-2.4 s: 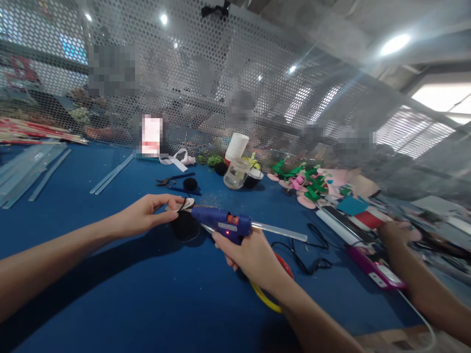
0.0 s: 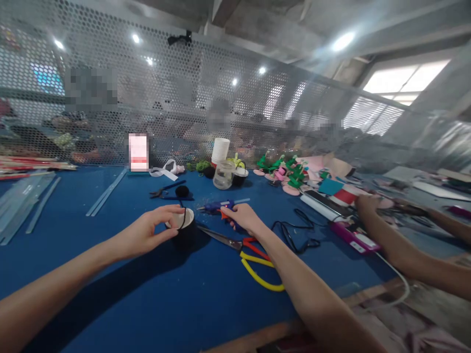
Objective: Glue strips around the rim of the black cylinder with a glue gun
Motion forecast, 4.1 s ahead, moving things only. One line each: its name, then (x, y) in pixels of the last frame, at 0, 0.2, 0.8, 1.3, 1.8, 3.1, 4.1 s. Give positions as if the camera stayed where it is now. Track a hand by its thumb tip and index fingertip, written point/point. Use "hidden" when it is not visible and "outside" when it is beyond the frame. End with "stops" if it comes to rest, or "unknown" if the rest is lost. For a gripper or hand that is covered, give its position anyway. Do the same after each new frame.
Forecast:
black cylinder with white rim: (183, 230) (184, 230) (184, 232) (184, 238) (184, 243) (180, 246) (181, 247)
left hand: (177, 229)/(173, 234) (178, 230)/(174, 236) (178, 231)/(175, 238) (177, 228)/(173, 234) (177, 232)/(172, 237) (184, 236)/(176, 240) (185, 235)/(182, 239)
right hand: (221, 208)/(229, 218) (220, 206)/(220, 208) (187, 218)/(191, 222) (197, 219)/(204, 224) (200, 223)/(205, 227) (194, 227)/(198, 233) (191, 233)/(196, 240)

